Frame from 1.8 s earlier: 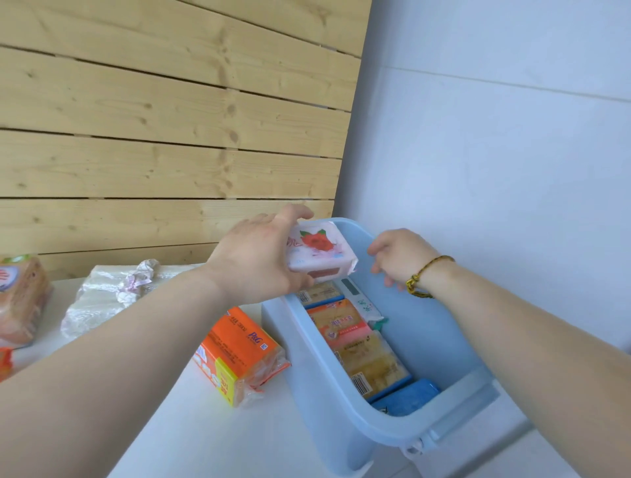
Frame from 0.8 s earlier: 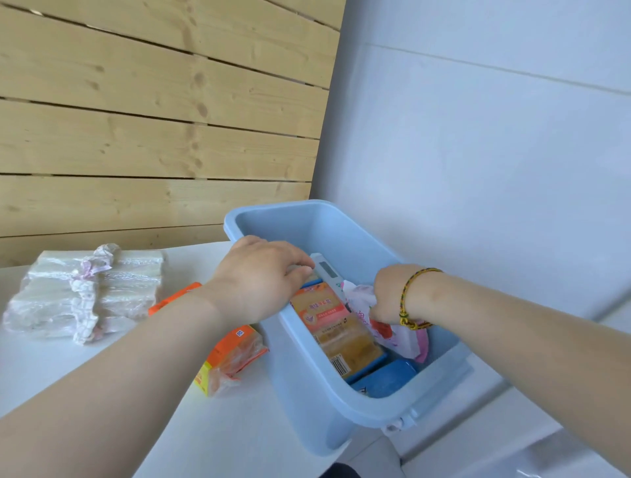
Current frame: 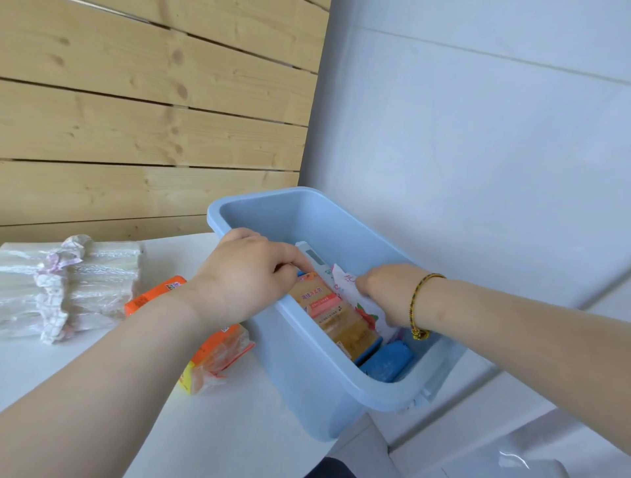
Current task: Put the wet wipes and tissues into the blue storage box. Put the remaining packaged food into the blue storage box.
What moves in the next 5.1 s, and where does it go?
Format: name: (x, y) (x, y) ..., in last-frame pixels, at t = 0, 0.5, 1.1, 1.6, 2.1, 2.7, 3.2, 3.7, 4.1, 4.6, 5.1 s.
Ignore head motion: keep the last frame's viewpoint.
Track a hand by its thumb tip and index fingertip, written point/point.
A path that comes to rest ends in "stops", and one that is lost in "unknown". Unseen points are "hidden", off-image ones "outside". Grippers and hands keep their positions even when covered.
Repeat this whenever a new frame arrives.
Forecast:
white and pink rose-print packet: (363, 306) (360, 306) (368, 327) stops
large orange pack with yellow end: (202, 340) (202, 340) (202, 340) (202, 340) (202, 340) (169, 336) (151, 368) (182, 224) (342, 282) (328, 303) (316, 323)
small flat orange packet: outside outside outside outside outside outside outside outside (118, 174) (232, 219) (278, 238)
left hand: (289, 247)/(318, 255) (288, 247)/(319, 256) (282, 263)/(311, 276) (221, 258)/(242, 253) outside outside outside outside (174, 216)/(90, 101) unknown
right hand: (385, 315)/(373, 306) (369, 327)/(339, 278) (333, 289)/(320, 286) (310, 281)/(297, 263) (99, 291)/(72, 299) (127, 343)/(176, 265) (116, 386)/(145, 285) (138, 257)/(157, 93) (330, 313)/(303, 222) unknown

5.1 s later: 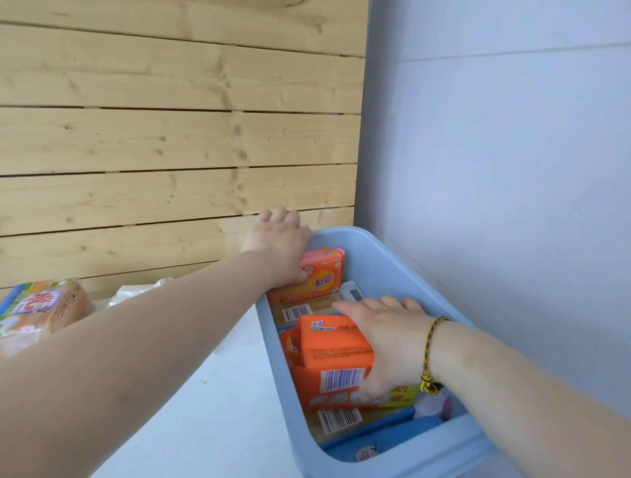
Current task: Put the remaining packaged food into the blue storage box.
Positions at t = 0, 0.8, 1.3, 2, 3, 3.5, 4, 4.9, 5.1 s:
large orange pack with yellow end: (345, 365) (309, 294) (309, 298) hidden (317, 299) stops
small flat orange packet: (310, 276) (304, 260) stops
clear-wrapped white bundle with fabric band: (138, 294) (138, 294) (138, 294) (138, 294) (155, 337) (101, 318) (306, 273) (379, 396) (378, 393)
left hand: (310, 273)/(306, 236) (297, 244)/(287, 228) (290, 234)/(286, 225) (56, 407)/(71, 381) (61, 388)/(56, 357) (10, 351)/(23, 325) (179, 254)/(204, 234) (276, 296)/(250, 253) (274, 297)/(245, 255)
right hand: (351, 398)/(319, 306) (323, 320)/(295, 247) (318, 327)/(293, 254) (135, 290)/(131, 272) (129, 358)/(129, 290) (75, 348)/(56, 250) (305, 319)/(248, 191) (338, 360)/(310, 334) (335, 349)/(312, 338)

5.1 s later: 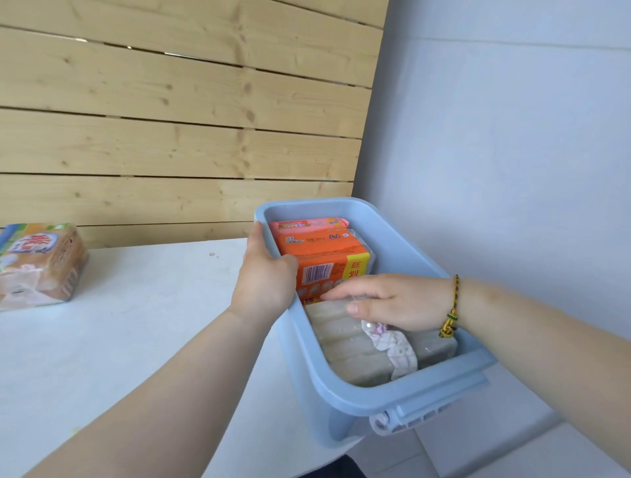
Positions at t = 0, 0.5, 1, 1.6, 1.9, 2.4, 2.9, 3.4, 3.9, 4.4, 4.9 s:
small flat orange packet: (310, 226) (310, 226) (310, 226) (310, 226) (310, 226) (310, 226) (310, 226) (308, 236) (288, 157) (181, 398) (194, 394)
clear-wrapped white bundle with fabric band: (377, 343) (373, 329) stops
tan pack with blue and green label: (37, 263) (37, 263) (42, 258) (48, 261) (60, 206) (272, 173) (236, 177) (220, 209) (152, 216) (10, 284) (76, 258)
left hand: (285, 255)/(257, 213) (146, 257)/(164, 249) (45, 257)/outside (9, 253)/outside outside/(20, 186) (278, 235)/(238, 104) (233, 201)/(215, 135) (219, 226)/(201, 175) (151, 239)/(128, 180) (15, 320)/outside (82, 289)/(65, 208)
right hand: (341, 304)/(317, 294) (235, 216)/(214, 225) (73, 275)/(80, 249) (91, 253)/(95, 239) (55, 160)/(58, 181) (254, 134)/(260, 159) (335, 210)/(329, 212) (322, 241)/(320, 229) (298, 168)/(306, 157) (189, 388)/(190, 398) (188, 363)/(171, 391)

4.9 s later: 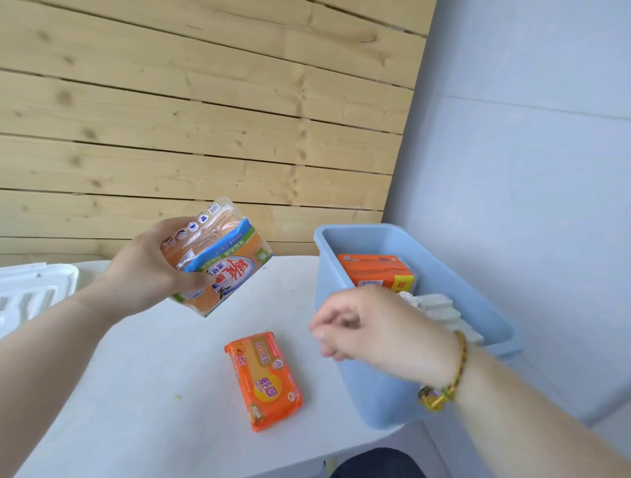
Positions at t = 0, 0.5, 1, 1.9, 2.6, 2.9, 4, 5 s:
large orange pack with yellow end: (379, 275) (370, 275) (364, 251) stops
small flat orange packet: (263, 380) (263, 380) (263, 380) (263, 380) (263, 380) (264, 377) (433, 230) (425, 282)
tan pack with blue and green label: (217, 256) (270, 232) (378, 201) (380, 272) stops
left hand: (211, 280)/(202, 222) (259, 257)/(253, 205) (366, 229)/(362, 174) (384, 288)/(368, 260) (246, 313)/(251, 296) (244, 402)/(229, 332) (371, 268)/(371, 227) (351, 270)/(367, 236)
right hand: (306, 326)/(300, 341) (377, 295)/(360, 259) (384, 223)/(380, 219) (370, 258)/(375, 236) (346, 231)/(337, 227) (276, 352)/(273, 345) (423, 210)/(426, 184) (393, 239)/(389, 237)

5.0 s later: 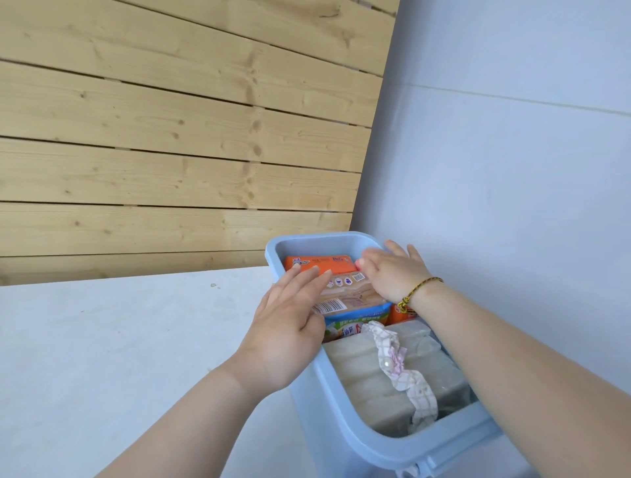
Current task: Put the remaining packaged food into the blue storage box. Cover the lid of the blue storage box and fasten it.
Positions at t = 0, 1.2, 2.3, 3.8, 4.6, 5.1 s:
small flat orange packet: (399, 309) (203, 407) (203, 407) hidden hidden hidden
white ribbed plastic lid: outside outside outside (365, 293) (337, 287) (340, 285)
blue plastic storage box: (373, 355) (373, 355) (373, 355) (373, 355) (336, 391) (331, 371)
left hand: (309, 299)/(329, 255) outside unknown
right hand: (362, 253)/(358, 248) (18, 433)/(21, 402) outside (449, 309)/(431, 304) (407, 281)/(407, 269) (442, 462)/(460, 371)

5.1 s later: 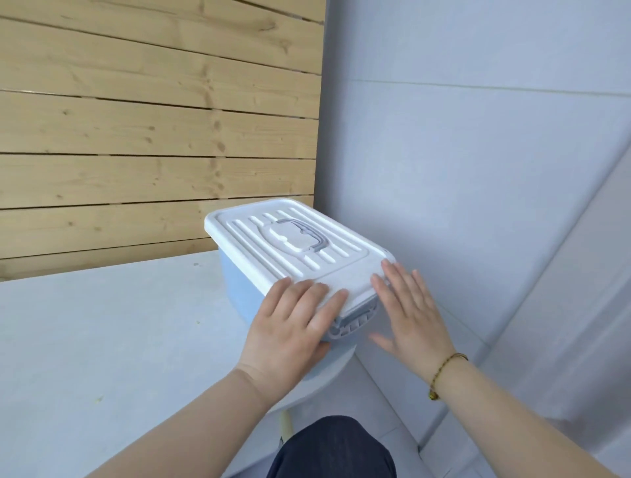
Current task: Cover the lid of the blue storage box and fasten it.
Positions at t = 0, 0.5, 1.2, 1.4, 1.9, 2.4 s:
left hand: (325, 348)/(338, 296) (348, 305)/(336, 296) (223, 210)/(207, 209) (239, 208)/(240, 223) (237, 212)/(234, 203) (235, 213)/(206, 196)
right hand: (371, 349)/(373, 279) (370, 297)/(364, 271) (284, 237)/(278, 219) (283, 238)/(277, 219) (281, 237)/(272, 219) (291, 225)/(287, 212)

